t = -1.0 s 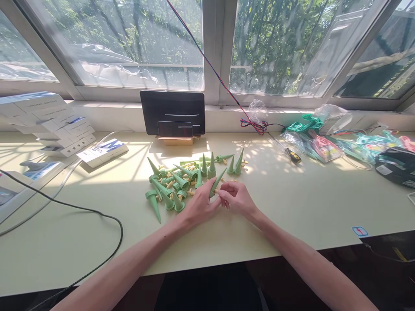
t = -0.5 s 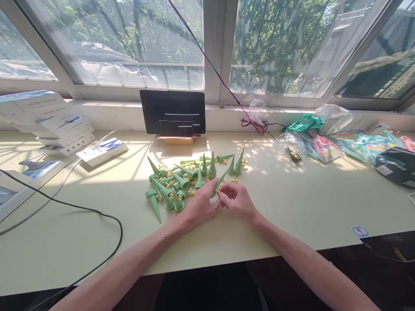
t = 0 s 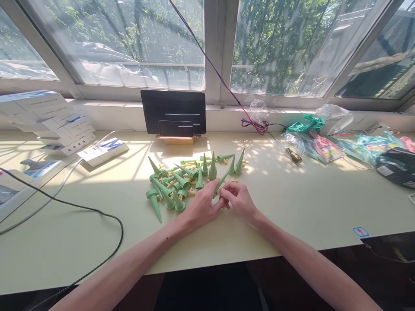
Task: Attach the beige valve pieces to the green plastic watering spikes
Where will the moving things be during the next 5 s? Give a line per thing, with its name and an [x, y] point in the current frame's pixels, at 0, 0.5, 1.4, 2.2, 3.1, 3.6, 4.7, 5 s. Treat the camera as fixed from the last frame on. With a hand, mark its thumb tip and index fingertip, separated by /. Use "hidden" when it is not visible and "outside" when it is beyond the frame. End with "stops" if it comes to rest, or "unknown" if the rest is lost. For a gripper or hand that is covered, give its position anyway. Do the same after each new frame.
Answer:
green plastic watering spike: [219, 185] [219, 185] [217, 184] [218, 183] [217, 184] [210, 194] [213, 204] [213, 204]
small beige valve piece: hidden hidden [218, 190] [217, 188] hidden hidden hidden [222, 179]
left hand: [224, 197]/[224, 182] [224, 196]/[224, 182] [225, 192]/[226, 183] [218, 180]/[221, 192] [221, 187]/[218, 191] [214, 191]/[215, 187] [210, 186]/[218, 185] [206, 187]/[216, 184]
right hand: [219, 190]/[223, 198] [219, 190]/[222, 198] [219, 189]/[221, 194] [224, 185]/[219, 191] [233, 176]/[229, 183] [232, 175]/[230, 183] [224, 170]/[227, 183] [225, 172]/[225, 184]

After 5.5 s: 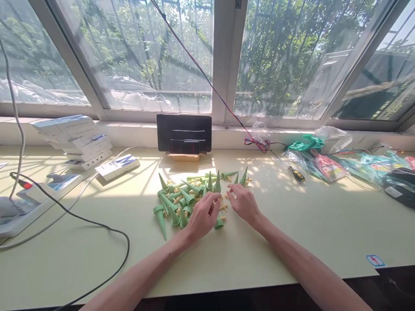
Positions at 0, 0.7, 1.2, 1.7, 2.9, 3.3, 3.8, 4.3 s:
left hand: [219, 202]/[223, 200] [220, 203]/[223, 202] [220, 202]/[223, 202] [223, 206]/[222, 204] [219, 199]/[218, 205] [217, 198]/[217, 205] [216, 196]/[213, 209] [227, 207]/[220, 212]
right hand: [229, 192]/[226, 188] [229, 196]/[228, 201] [228, 195]/[225, 194] [227, 194]/[224, 196] [223, 197]/[221, 200] [222, 199]/[220, 200] [229, 192]/[227, 194] [236, 194]/[235, 196]

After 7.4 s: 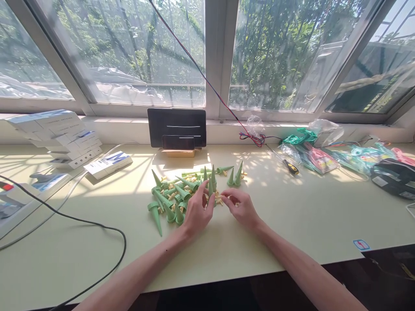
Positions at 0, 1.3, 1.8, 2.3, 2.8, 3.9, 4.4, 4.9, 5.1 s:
left hand: [214, 195]/[211, 181] [214, 195]/[212, 186] [215, 196]/[213, 187] [216, 197]/[215, 190] stops
right hand: [223, 197]/[221, 198] [221, 199]/[221, 199] [222, 198]/[221, 200] [223, 197]/[225, 206] [220, 200]/[225, 209] [222, 199]/[223, 207] [220, 201]/[229, 212] stops

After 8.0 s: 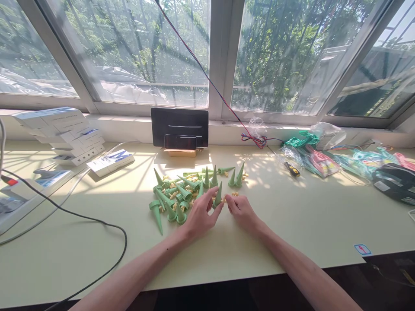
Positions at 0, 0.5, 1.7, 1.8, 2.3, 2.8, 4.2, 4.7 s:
left hand: [221, 204]/[220, 190] [223, 203]/[223, 197] [228, 205]/[225, 204] [229, 206]/[225, 204] [227, 207]/[224, 205] [228, 207]/[225, 206] [228, 206]/[227, 201] [229, 208]/[227, 203]

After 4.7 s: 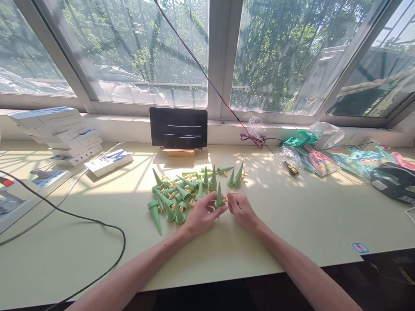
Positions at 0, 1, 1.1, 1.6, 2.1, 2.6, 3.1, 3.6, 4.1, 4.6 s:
green plastic watering spike: [219, 196] [219, 198] [219, 199] [219, 200] [220, 201] stops

